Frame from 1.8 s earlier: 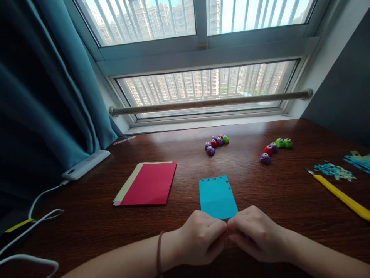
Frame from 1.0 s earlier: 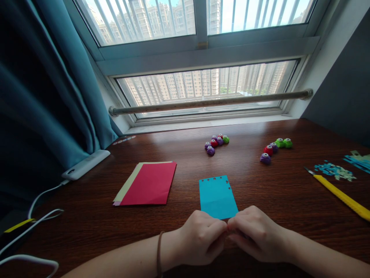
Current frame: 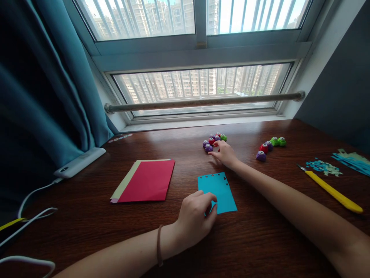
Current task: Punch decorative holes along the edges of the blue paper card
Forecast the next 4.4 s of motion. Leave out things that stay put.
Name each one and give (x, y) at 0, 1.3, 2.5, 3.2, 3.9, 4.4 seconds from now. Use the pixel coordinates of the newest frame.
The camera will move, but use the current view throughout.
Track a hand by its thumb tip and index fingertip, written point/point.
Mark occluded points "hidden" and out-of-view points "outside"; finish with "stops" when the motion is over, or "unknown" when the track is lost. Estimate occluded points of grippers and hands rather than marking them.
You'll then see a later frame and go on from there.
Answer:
blue paper card: (217, 193) (214, 198) (209, 182) stops
purple craft punch: (209, 149) (234, 166) (229, 173) (228, 171) (225, 176) (223, 180)
left hand: (215, 205)/(216, 206) (207, 193)/(198, 180) (203, 176)/(203, 173) (205, 176)/(203, 174) (202, 174)/(202, 173) (204, 177)/(204, 175)
right hand: (210, 153)/(213, 147) (232, 171)/(234, 166) (230, 181)/(230, 174) (231, 178)/(227, 172) (232, 180)/(224, 172) (230, 184)/(222, 176)

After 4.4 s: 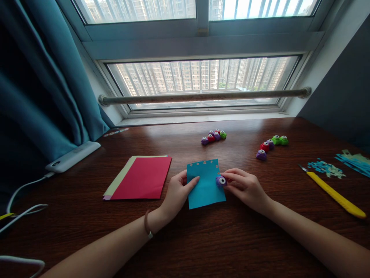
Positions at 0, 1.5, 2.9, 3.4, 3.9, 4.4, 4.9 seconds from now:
purple craft punch: (221, 181) (220, 184) hidden hidden hidden hidden (223, 189)
left hand: (201, 177)/(200, 174) (200, 181)/(196, 186) (215, 207)/(226, 188) (216, 207)/(229, 192) (218, 213)/(231, 192) (217, 213)/(229, 190) (217, 211)/(224, 184)
right hand: (228, 185)/(220, 176) (224, 189)/(218, 180) (228, 192)/(218, 179) (228, 191)/(219, 180) (228, 193)/(218, 181) stops

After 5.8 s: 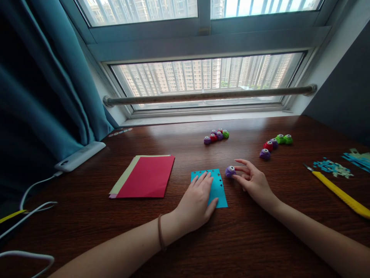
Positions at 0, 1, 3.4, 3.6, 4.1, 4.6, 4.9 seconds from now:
purple craft punch: (230, 171) (259, 151) stops
purple craft punch: (207, 141) (207, 141) (207, 141) (207, 141) (207, 141) (209, 147) (232, 177)
right hand: (233, 175)/(235, 162) (258, 152)/(262, 146) (332, 133)/(336, 128) (316, 137)/(318, 132) (216, 150)/(211, 143) (210, 150)/(210, 146) (230, 179)/(230, 172)

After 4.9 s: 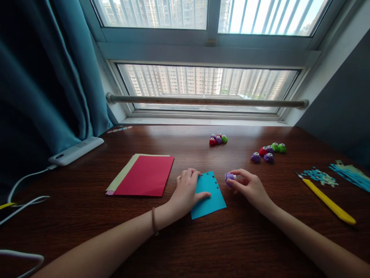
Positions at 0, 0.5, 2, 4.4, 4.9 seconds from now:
purple craft punch: (230, 179) (229, 182) (224, 192) stops
left hand: (209, 193)/(202, 177) (212, 201)/(214, 177) (213, 199)/(211, 176) unknown
right hand: (228, 181)/(228, 175) (231, 187)/(229, 178) (228, 195)/(225, 188) unknown

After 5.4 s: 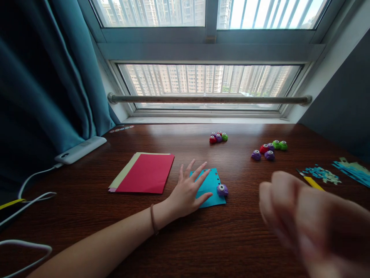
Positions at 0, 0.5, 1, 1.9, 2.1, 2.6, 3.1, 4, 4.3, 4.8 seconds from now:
purple craft punch: (223, 191) (223, 191) (221, 193) (223, 192) (224, 192) (224, 192) (224, 192) (236, 172) (245, 163) (258, 151)
left hand: (210, 194)/(212, 171) (211, 199)/(218, 178) (217, 211)/(226, 186) (218, 201)/(228, 186) (218, 199)/(228, 184) (218, 200)/(228, 184) (216, 201)/(228, 186) (215, 202)/(217, 180) (216, 202)/(218, 183) unknown

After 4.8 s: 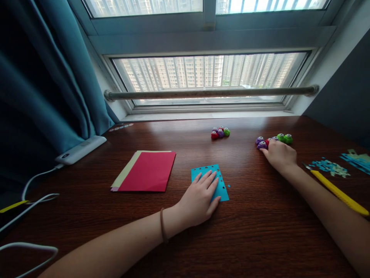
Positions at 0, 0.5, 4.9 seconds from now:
right hand: (261, 148)/(267, 147) (229, 189)/(229, 186) (303, 159)/(303, 155)

